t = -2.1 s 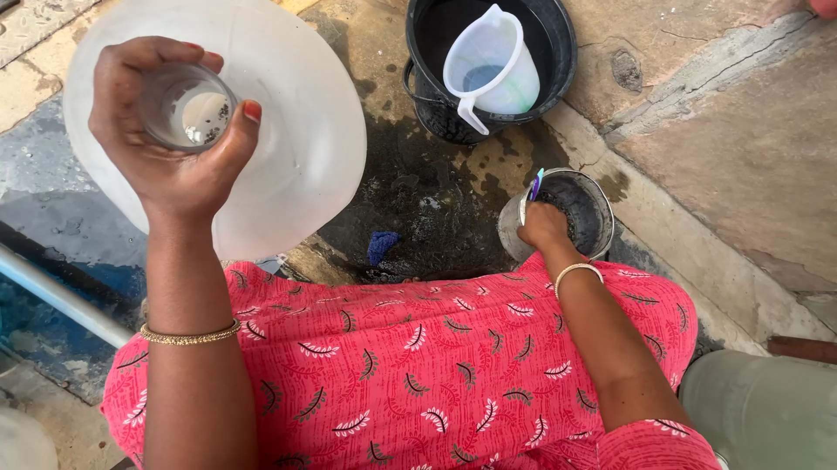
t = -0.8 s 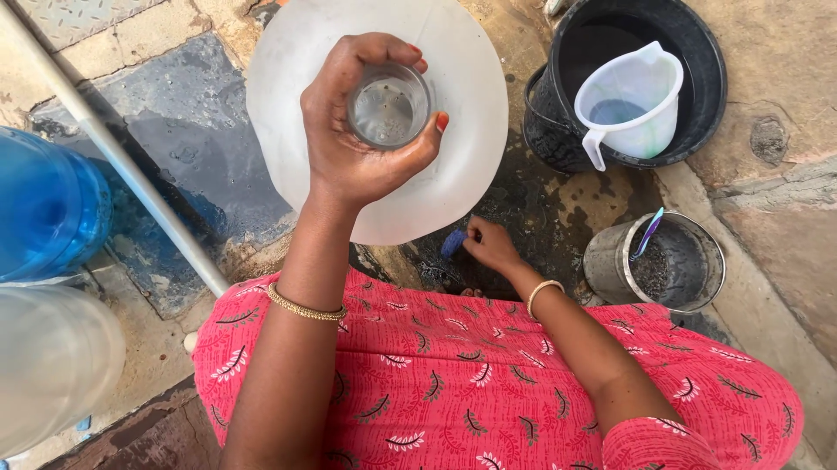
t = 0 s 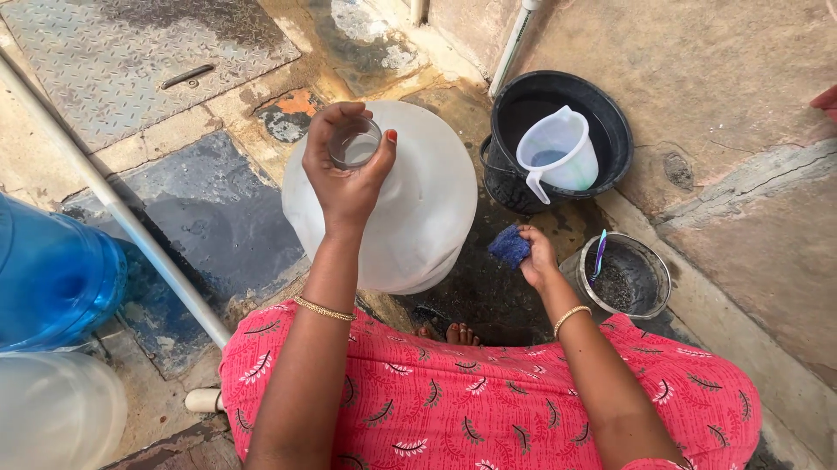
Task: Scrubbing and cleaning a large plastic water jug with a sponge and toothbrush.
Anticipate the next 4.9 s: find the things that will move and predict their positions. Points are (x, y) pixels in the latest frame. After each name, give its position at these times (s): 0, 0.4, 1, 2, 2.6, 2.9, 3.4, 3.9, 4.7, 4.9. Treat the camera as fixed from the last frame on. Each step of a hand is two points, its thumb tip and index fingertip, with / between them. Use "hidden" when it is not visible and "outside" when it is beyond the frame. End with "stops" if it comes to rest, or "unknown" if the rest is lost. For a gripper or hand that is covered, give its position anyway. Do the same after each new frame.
large clear plastic water jug with blue tap: (386, 196) (386, 196) (390, 194) (387, 194) (396, 199) (402, 208) (416, 221) (427, 216) (415, 232) (413, 215)
blue scrub sponge: (509, 245) (434, 158) (463, 119) hidden (478, 151) (470, 217) (501, 227) (476, 265) (470, 158) (421, 235)
left hand: (390, 133)/(362, 113) (425, 120)/(386, 80) (438, 130)/(402, 81) (440, 132)/(402, 80) (441, 130)/(406, 82) (440, 133)/(404, 87) (444, 132)/(411, 88) (443, 134)/(413, 87) (455, 127)/(414, 91) (448, 119)/(427, 108)
right hand: (521, 233)/(518, 229) (455, 147)/(445, 137) (456, 124)/(468, 116) (417, 130)/(415, 119) (484, 159)/(485, 135) (446, 244)/(463, 203) (480, 243)/(499, 213) (455, 285)/(474, 242) (445, 178)/(446, 140) (395, 254)/(412, 199)

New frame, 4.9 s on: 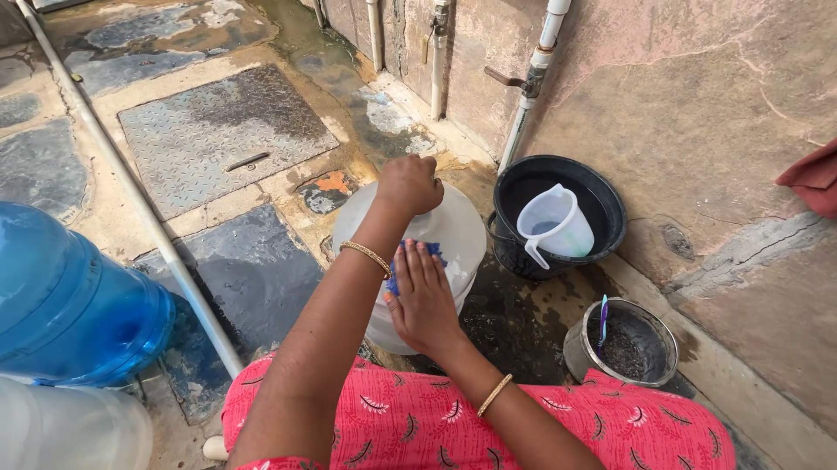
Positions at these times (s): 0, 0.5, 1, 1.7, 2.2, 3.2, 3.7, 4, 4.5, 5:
large clear plastic water jug with blue tap: (412, 255) (411, 263) (417, 264) (400, 256) (394, 250) (394, 265) (387, 258) (389, 257) (396, 258) (395, 250)
blue scrub sponge: (412, 262) (412, 260) (464, 230) (459, 235) (448, 226) (449, 245) (468, 255) (478, 260) (507, 278) (494, 269)
left hand: (441, 181)/(427, 173) (439, 186)/(433, 184) (395, 192)/(395, 193) (347, 207)/(334, 200) (333, 223)/(317, 211) (317, 218)/(305, 215) (302, 213)/(288, 215) (310, 219)/(281, 219) (307, 219)/(284, 219) (325, 224)/(301, 206)
right hand: (393, 280)/(409, 238) (397, 283)/(401, 246) (474, 241)/(470, 212) (464, 250)/(463, 227) (460, 231)/(451, 215) (456, 259)/(452, 238) (517, 300)/(487, 307) (482, 269)/(483, 259) (513, 275)/(510, 282) (494, 275)/(501, 266)

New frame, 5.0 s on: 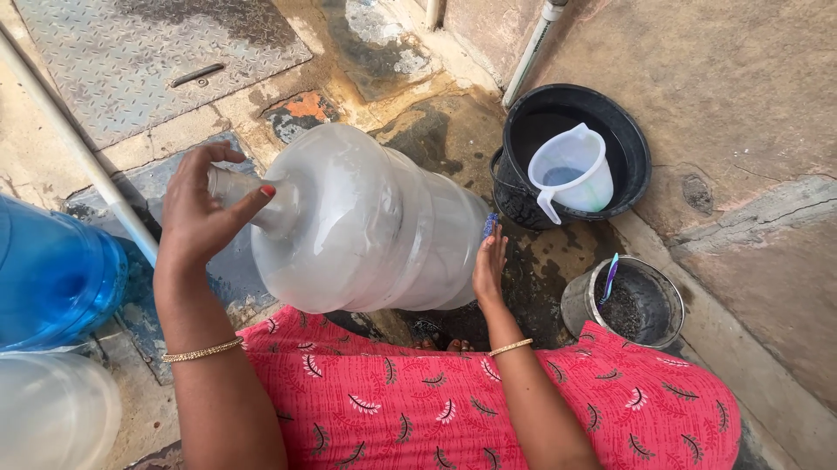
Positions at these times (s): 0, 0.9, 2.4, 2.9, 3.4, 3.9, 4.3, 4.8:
large clear plastic water jug with blue tap: (366, 222) (370, 223) (366, 225) (356, 232) (355, 236) (358, 229) (360, 206) (363, 202)
blue scrub sponge: (489, 228) (416, 229) (414, 196) (395, 189) (337, 195) (341, 262) (388, 225) (405, 184)
left hand: (268, 193)/(233, 166) (266, 186)/(238, 176) (274, 189)/(248, 177) (286, 186)/(261, 174) (287, 175)/(261, 164) (301, 176)/(271, 161) (322, 176)/(281, 151) (333, 161)/(302, 141)
right hand: (489, 238)/(497, 222) (422, 281)/(423, 216) (406, 246)/(410, 183) (403, 225)/(390, 171) (326, 217)/(312, 171) (338, 298)/(313, 267) (375, 257)/(362, 219) (387, 216)/(389, 168)

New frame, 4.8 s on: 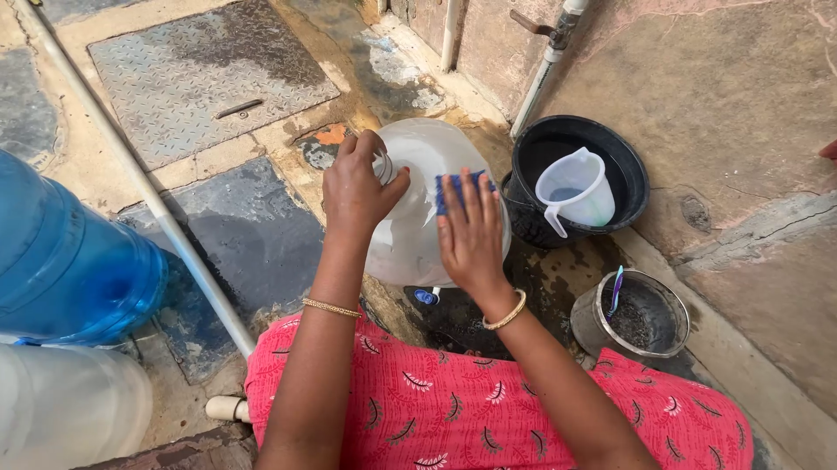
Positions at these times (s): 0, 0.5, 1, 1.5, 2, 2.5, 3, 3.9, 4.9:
large clear plastic water jug with blue tap: (425, 205) (424, 201) (433, 206) (435, 208) (437, 204) (434, 225) (436, 221) (432, 222) (417, 223)
blue scrub sponge: (460, 192) (471, 207) (492, 211) (477, 231) (513, 281) (525, 262) (483, 249) (481, 207) (434, 152)
left hand: (403, 171)/(380, 153) (396, 177)/(375, 157) (382, 180)/(363, 162) (365, 188)/(350, 172) (365, 184)/(350, 169) (354, 173)/(333, 167) (361, 162)/(346, 160) (361, 164)/(351, 162) (376, 166)/(363, 162)
right hand: (443, 218)/(447, 178) (470, 230)/(473, 191) (492, 231)/(499, 197) (475, 251)/(491, 214) (535, 264)/(509, 267) (531, 264)/(523, 268) (487, 268)/(496, 235) (485, 235)/(487, 188) (437, 165)/(438, 134)

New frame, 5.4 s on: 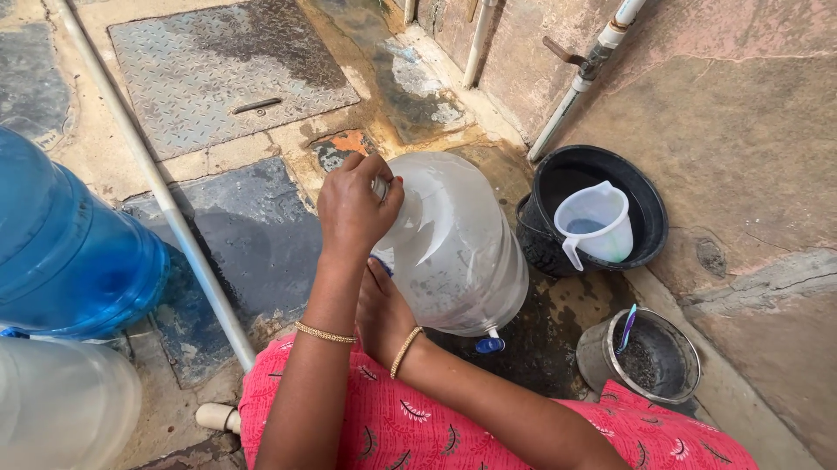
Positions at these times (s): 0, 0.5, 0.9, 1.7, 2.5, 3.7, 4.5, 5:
large clear plastic water jug with blue tap: (438, 242) (440, 241) (448, 243) (455, 243) (450, 247) (457, 240) (473, 232) (469, 230)
blue scrub sponge: (383, 265) (500, 226) (523, 269) (507, 281) (528, 322) (535, 282) (495, 289) (444, 227)
left hand: (394, 181)/(383, 183) (388, 180)/(379, 183) (379, 182)/(371, 181) (376, 186)/(370, 184) (366, 173)/(357, 175) (368, 174)/(361, 173) (417, 167)/(410, 167) (428, 162)/(414, 165)
right hand: (346, 315)/(342, 283) (502, 252)/(509, 212) (519, 285)/(530, 262) (515, 300)/(516, 268) (556, 283)/(525, 293) (519, 278)/(539, 279) (460, 337)/(508, 279) (392, 284)/(436, 220)

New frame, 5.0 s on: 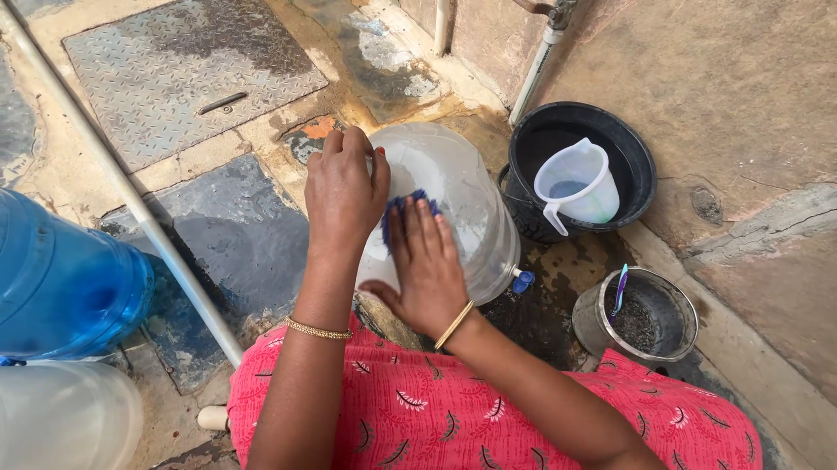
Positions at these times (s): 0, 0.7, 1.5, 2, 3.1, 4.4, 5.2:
large clear plastic water jug with blue tap: (432, 215) (440, 219) (422, 223) (427, 224) (440, 228) (432, 263) (462, 231)
blue scrub sponge: (407, 215) (423, 256) (440, 299) (457, 277) (503, 245) (491, 255) (517, 193)
left hand: (377, 150)/(363, 155) (409, 154)/(395, 158) (367, 153)/(357, 153) (339, 170)/(334, 167) (348, 180)/(344, 176) (377, 171)/(369, 167) (437, 152)/(424, 128)
right hand: (360, 282)/(398, 208) (344, 310)/(335, 286) (404, 353)/(447, 299) (441, 335)/(478, 262) (512, 270)/(505, 234) (484, 295)/(498, 238) (516, 234)/(520, 180)

